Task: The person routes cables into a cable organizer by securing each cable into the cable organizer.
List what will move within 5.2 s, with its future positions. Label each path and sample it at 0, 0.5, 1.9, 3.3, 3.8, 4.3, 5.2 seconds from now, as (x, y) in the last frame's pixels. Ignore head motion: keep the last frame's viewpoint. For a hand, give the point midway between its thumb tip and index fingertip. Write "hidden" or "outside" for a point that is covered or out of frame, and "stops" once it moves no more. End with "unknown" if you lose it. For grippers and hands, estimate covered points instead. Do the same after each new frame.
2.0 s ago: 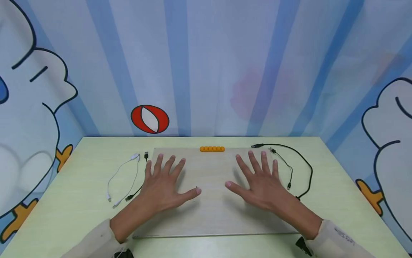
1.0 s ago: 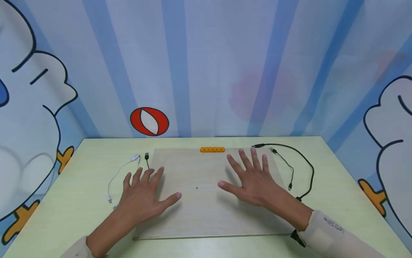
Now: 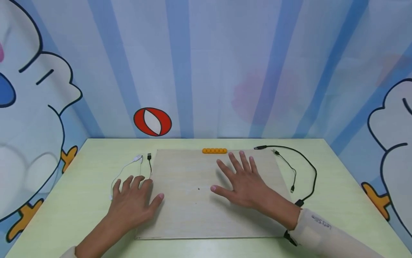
left hand: (161, 185) (152, 184) (138, 191) stops

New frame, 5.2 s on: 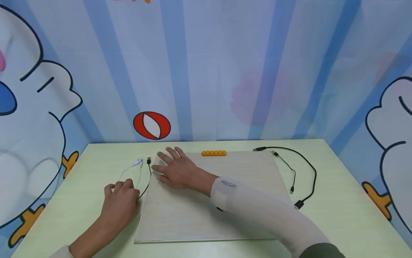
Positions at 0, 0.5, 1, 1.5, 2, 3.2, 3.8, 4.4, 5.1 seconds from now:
short black USB cable: (149, 181) (149, 181) (149, 183) (149, 183) (149, 182) (150, 180) (144, 179) (150, 177) (160, 176)
left hand: (140, 195) (140, 195) (141, 195) (141, 195) (142, 194) (140, 195) (140, 198) (146, 195) (156, 191)
right hand: (160, 168) (158, 166) (156, 169) (156, 166) (154, 163) (150, 160) (152, 159) (159, 158) (165, 156)

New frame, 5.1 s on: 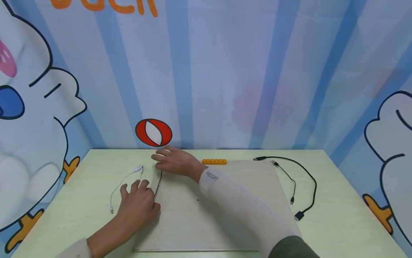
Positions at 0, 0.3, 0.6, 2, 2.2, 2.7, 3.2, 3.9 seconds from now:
short black USB cable: (160, 182) (165, 181) (169, 178) (184, 181) (186, 181) (195, 179) (200, 176) (203, 176)
left hand: (155, 198) (160, 198) (165, 196) (177, 192) (181, 193) (190, 192) (196, 189) (203, 188)
right hand: (166, 163) (170, 162) (175, 161) (191, 156) (193, 157) (199, 156) (202, 156) (206, 156)

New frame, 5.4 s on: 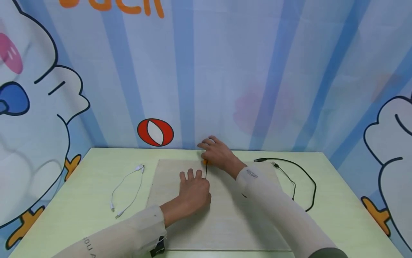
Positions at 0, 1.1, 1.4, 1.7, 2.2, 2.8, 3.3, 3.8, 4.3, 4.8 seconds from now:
short black USB cable: (206, 172) (216, 179) stops
short white USB cable: (137, 193) (137, 193) (137, 193) (137, 193) (137, 193) (137, 193) (137, 193) (137, 193) (144, 192) (148, 192)
left hand: (206, 189) (195, 183) (188, 185) (181, 186) (168, 189) (157, 194) (149, 195) (139, 196) (134, 201) (133, 203)
right hand: (203, 157) (190, 157) (184, 162) (179, 164) (174, 165) (164, 168) (153, 168) (149, 168) stops

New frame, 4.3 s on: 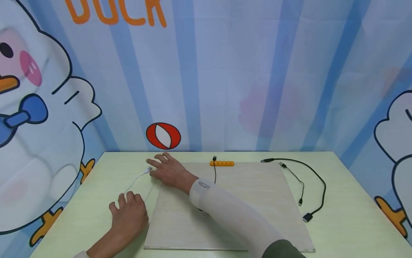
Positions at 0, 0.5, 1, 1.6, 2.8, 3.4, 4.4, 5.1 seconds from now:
short white USB cable: (149, 191) (152, 191) (152, 191) (152, 192) (170, 187) (179, 183) (190, 182) (200, 177)
left hand: (144, 202) (143, 204) (142, 204) (146, 204) (170, 195) (179, 193) (189, 191) (199, 189)
right hand: (160, 171) (160, 172) (160, 168) (160, 169) (179, 167) (186, 164) (197, 162) (204, 158)

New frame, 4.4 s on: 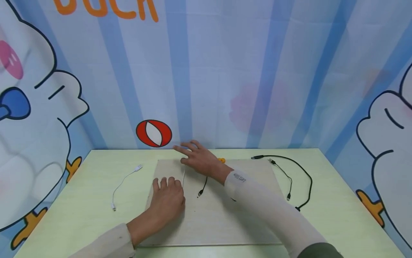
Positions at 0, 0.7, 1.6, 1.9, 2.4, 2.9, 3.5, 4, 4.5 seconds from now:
short white USB cable: (183, 177) (193, 172) (199, 169) (203, 169) stops
left hand: (181, 189) (191, 187) (198, 186) (201, 185) (206, 183) stops
right hand: (188, 159) (196, 156) (203, 155) (206, 155) (209, 154) stops

